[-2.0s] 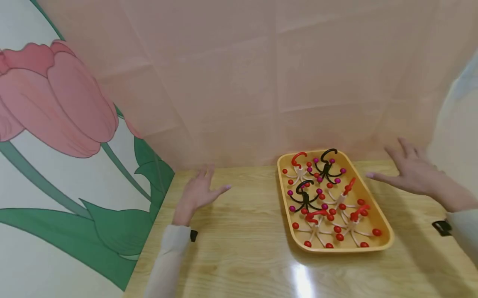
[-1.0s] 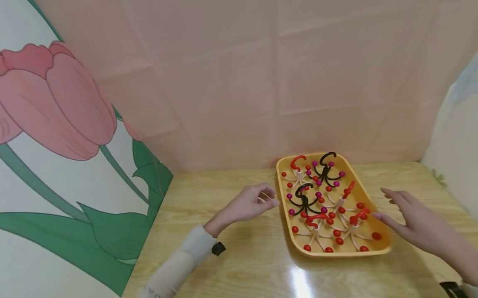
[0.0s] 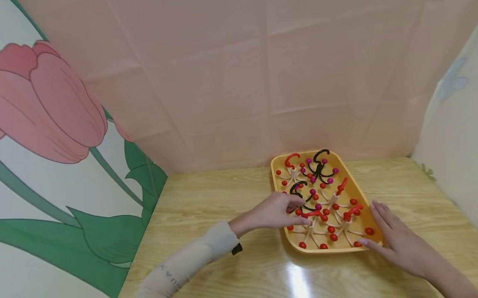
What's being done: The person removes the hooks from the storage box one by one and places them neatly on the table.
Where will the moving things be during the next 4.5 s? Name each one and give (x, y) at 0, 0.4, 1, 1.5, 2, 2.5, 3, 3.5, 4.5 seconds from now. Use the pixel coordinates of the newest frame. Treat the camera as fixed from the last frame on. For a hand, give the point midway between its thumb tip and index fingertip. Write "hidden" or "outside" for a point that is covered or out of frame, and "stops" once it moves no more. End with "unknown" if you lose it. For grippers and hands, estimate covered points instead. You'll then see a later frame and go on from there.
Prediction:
white multi-prong hook with red top and tips: (310, 228) (311, 228) (311, 227) (311, 228) (311, 225) (311, 216) (305, 205) (279, 188) (253, 182)
left hand: (318, 213) (319, 217) (321, 218) (320, 217) (317, 213) (314, 202) (301, 188) (277, 172) (258, 167)

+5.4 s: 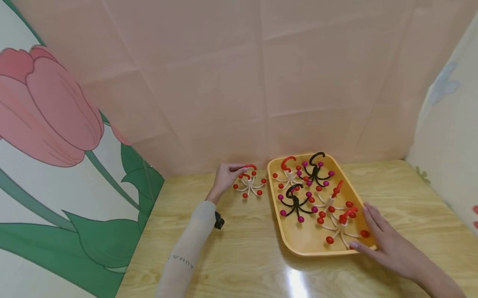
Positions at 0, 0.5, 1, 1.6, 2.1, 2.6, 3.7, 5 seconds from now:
left hand: (256, 168) (254, 168) (254, 168) (258, 163) (282, 172) (321, 194) (360, 222) (357, 219)

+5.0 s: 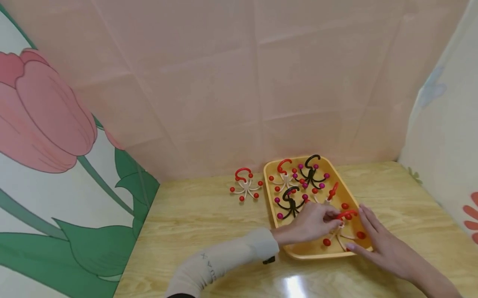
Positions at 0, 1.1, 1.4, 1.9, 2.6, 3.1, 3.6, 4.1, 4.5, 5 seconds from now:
white multi-prong hook with red top and tips: (339, 228) (338, 228) (339, 227) (335, 221) (317, 202) (287, 187) (251, 175) (226, 171) (216, 174) (214, 180)
left hand: (353, 221) (353, 216) (353, 213) (348, 204) (325, 181) (291, 166) (254, 155) (226, 153) (217, 157) (214, 164)

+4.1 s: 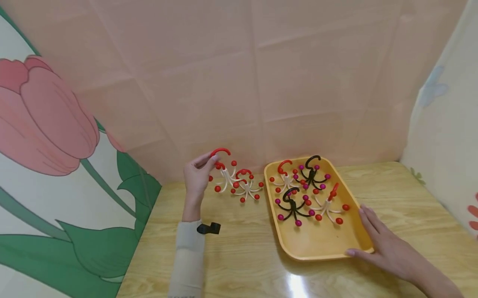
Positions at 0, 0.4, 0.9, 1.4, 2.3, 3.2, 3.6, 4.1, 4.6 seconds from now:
white multi-prong hook with red top and tips: (226, 172) (216, 176) (215, 181) (218, 185) (221, 187) stops
left hand: (226, 154) (216, 159) (214, 165) (217, 171) (222, 174) (222, 176) (221, 173) (231, 171) (255, 173)

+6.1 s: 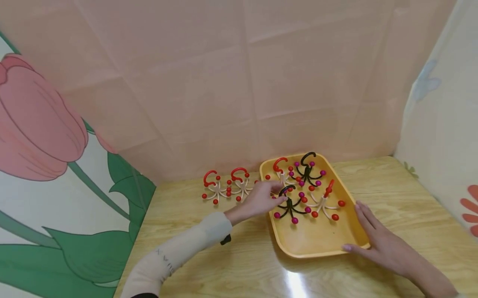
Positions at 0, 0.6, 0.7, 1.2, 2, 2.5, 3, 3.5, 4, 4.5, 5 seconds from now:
black multi-prong hook with magenta tips: (289, 204) (289, 204) (289, 204) (289, 204) (288, 202) (284, 196) (268, 191) (252, 195) (246, 201) (245, 203) (246, 206)
left hand: (296, 193) (296, 197) (296, 196) (297, 195) (294, 189) (289, 182) (272, 175) (254, 177) (247, 185) (248, 189) (249, 192)

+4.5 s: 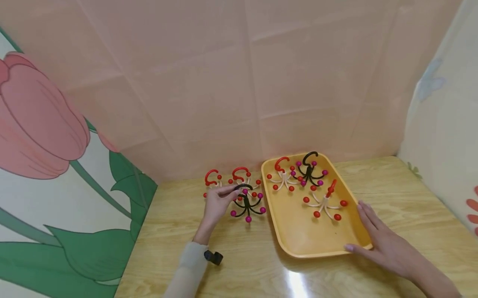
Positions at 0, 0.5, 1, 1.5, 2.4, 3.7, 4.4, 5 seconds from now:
left hand: (249, 188) (250, 191) (250, 192) (262, 183) (320, 187) (342, 192) (338, 190) (336, 185)

